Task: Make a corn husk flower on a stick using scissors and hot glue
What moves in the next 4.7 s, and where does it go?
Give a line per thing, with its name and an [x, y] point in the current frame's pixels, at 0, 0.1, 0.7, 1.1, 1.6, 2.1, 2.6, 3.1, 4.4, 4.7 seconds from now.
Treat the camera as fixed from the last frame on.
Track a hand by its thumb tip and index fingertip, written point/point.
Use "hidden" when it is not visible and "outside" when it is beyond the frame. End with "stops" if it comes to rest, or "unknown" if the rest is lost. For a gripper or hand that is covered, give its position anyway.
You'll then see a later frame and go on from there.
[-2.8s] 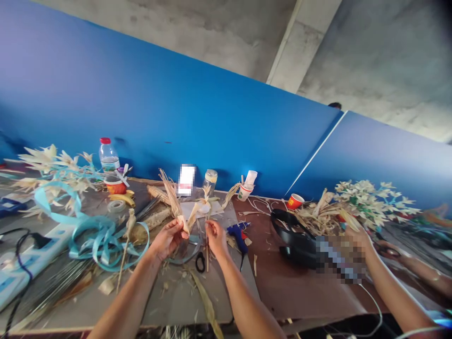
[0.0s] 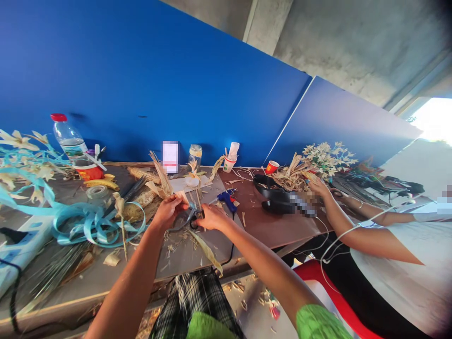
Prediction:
small corn husk piece: [182, 198] [182, 198] [178, 196] [181, 196] [194, 201] [195, 201] [196, 200] [196, 199] [185, 196] [181, 195]
black-handled scissors: [194, 214] [194, 214] [210, 192] [199, 198] [202, 199] [202, 198] [203, 195] [203, 196] [198, 204] [196, 207]
left hand: [184, 197]/[183, 200] [184, 197]/[183, 200] [182, 196]/[180, 198] [183, 196]/[181, 204] [192, 199]/[191, 206] [196, 202]/[194, 206] [196, 203]/[197, 206] [199, 205]/[195, 207] [180, 193]/[178, 199] [175, 192]/[174, 196]
right hand: [195, 223]/[201, 211] [195, 222]/[202, 208] [209, 191]/[206, 187] [193, 201]/[195, 190] [198, 199]/[202, 191] [199, 200]/[203, 190] [200, 198]/[204, 190] [200, 199]/[205, 189] [193, 207]/[193, 201] [192, 213]/[191, 206]

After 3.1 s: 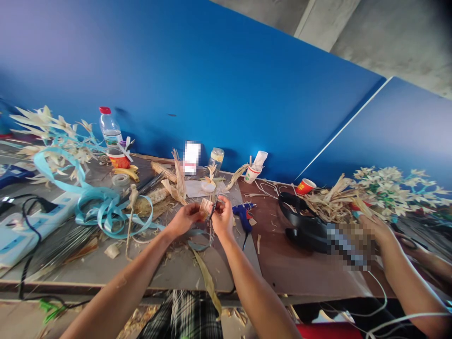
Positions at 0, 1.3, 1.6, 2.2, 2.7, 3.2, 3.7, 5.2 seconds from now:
small corn husk piece: [206, 206] [195, 200] [191, 198] [192, 198] [191, 199] [190, 198] [190, 198] [184, 201]
black-handled scissors: [214, 204] [208, 212] [205, 214] [205, 214] [205, 214] [204, 214] [204, 214] [200, 217]
left hand: [207, 214]/[204, 215] [190, 196]/[187, 201] [185, 194]/[184, 198] [186, 194]/[185, 198] [185, 195]/[185, 199] [184, 194]/[184, 199] [184, 194]/[184, 198] [179, 192]/[178, 190]
right hand: [211, 207]/[218, 197] [201, 215]/[202, 207] [199, 220]/[200, 213] [198, 220]/[199, 214] [199, 220]/[199, 215] [198, 220]/[199, 215] [198, 221]/[199, 215] [197, 225]/[200, 227]

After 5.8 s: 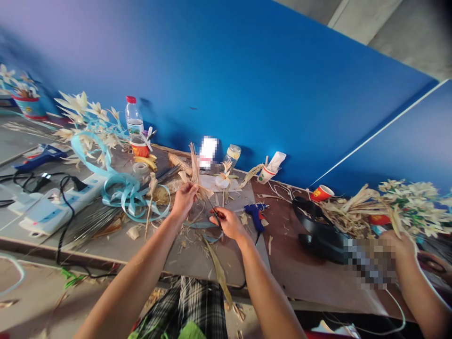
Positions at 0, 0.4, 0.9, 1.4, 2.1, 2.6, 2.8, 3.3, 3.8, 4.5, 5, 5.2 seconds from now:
black-handled scissors: [214, 210] [213, 211] [213, 212] [220, 208] [221, 216] [219, 213] stops
left hand: [199, 184]/[197, 190] [199, 184]/[197, 190] [199, 185]/[200, 191] [196, 182]/[193, 187] [198, 184]/[196, 188] [199, 185]/[197, 189] [199, 185]/[197, 189] [202, 187]/[202, 190] [204, 190]/[202, 181] [204, 190]/[202, 181] [206, 189]/[205, 189] [206, 190]/[205, 190]
right hand: [210, 218]/[210, 217] [210, 220]/[212, 221] [209, 221]/[211, 220] [217, 214]/[220, 206] [218, 222]/[214, 218] stops

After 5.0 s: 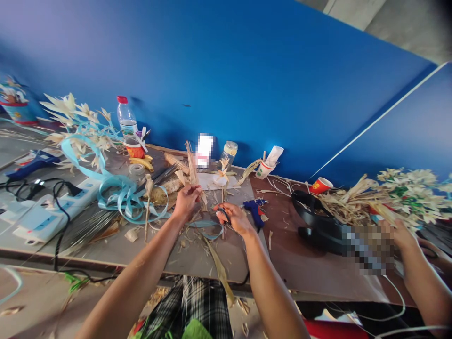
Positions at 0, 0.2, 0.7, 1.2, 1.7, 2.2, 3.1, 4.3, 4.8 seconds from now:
small corn husk piece: [203, 197] [204, 197] [204, 196] [204, 196] [217, 200] [222, 204] [214, 194] [217, 202] [206, 195]
black-handled scissors: [220, 207] [217, 209] [215, 210] [221, 205] [229, 200] [229, 202] [227, 200] [224, 197] [221, 203]
left hand: [203, 188]/[202, 188] [204, 188]/[202, 188] [204, 188]/[200, 187] [204, 188]/[201, 186] [215, 196]/[211, 199] [225, 208]/[218, 210] [216, 199]/[211, 201] [216, 197]/[213, 197] [206, 189]/[202, 190]
right hand: [216, 213]/[214, 212] [213, 216]/[213, 214] [211, 216]/[212, 216] [216, 209]/[215, 207] [221, 202]/[227, 190] [224, 200]/[228, 191] [220, 203]/[223, 193] [219, 203]/[222, 193] [217, 209]/[217, 201]

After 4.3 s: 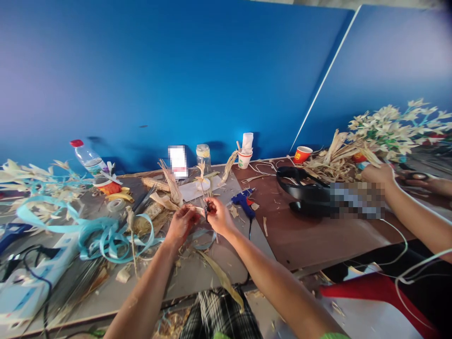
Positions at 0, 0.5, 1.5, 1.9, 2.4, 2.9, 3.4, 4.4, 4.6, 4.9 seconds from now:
small corn husk piece: [199, 212] [188, 209] [181, 207] [180, 208] [179, 209] [176, 207] [186, 204] [192, 204] [189, 204] [184, 203]
black-handled scissors: [206, 204] [205, 211] [199, 221] [198, 220] [200, 220] [212, 208] [213, 213] [216, 220] stops
left hand: [196, 208]/[194, 209] [185, 204]/[183, 205] [177, 203]/[175, 195] [176, 203]/[176, 195] [174, 203]/[175, 196] [173, 203]/[173, 196] [188, 206]/[183, 195] [195, 208]/[195, 202] [191, 206]/[192, 201] [188, 206]/[187, 199]
right hand: [203, 212]/[203, 200] [201, 219]/[200, 210] [197, 230]/[201, 230] [197, 230]/[199, 229] [199, 229]/[199, 227] [211, 216]/[210, 207] [214, 213]/[212, 206] [212, 203]/[214, 208] [210, 206]/[210, 210] [210, 206]/[209, 207]

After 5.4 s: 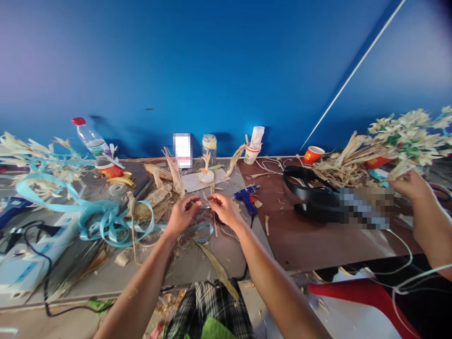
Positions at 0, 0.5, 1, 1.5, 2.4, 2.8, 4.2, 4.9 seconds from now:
small corn husk piece: [198, 202] [194, 200] [193, 200] [195, 200] [194, 200] [191, 198] [182, 189] [182, 191]
narrow corn husk petal: [206, 198] [215, 191] [206, 200] [205, 200] [204, 200] [216, 190] [222, 188] [212, 195]
left hand: [201, 203]/[201, 200] [196, 201]/[196, 205] [195, 199]/[195, 204] [197, 198]/[197, 203] [196, 199]/[196, 205] [193, 196]/[194, 203] [182, 186]/[185, 185] [180, 191]/[186, 187]
right hand: [211, 204]/[206, 201] [221, 190]/[215, 194] [209, 202]/[209, 208] [206, 203]/[207, 208] [205, 207]/[202, 198] [217, 192]/[213, 193] [224, 188]/[221, 192] [212, 197]/[211, 201]

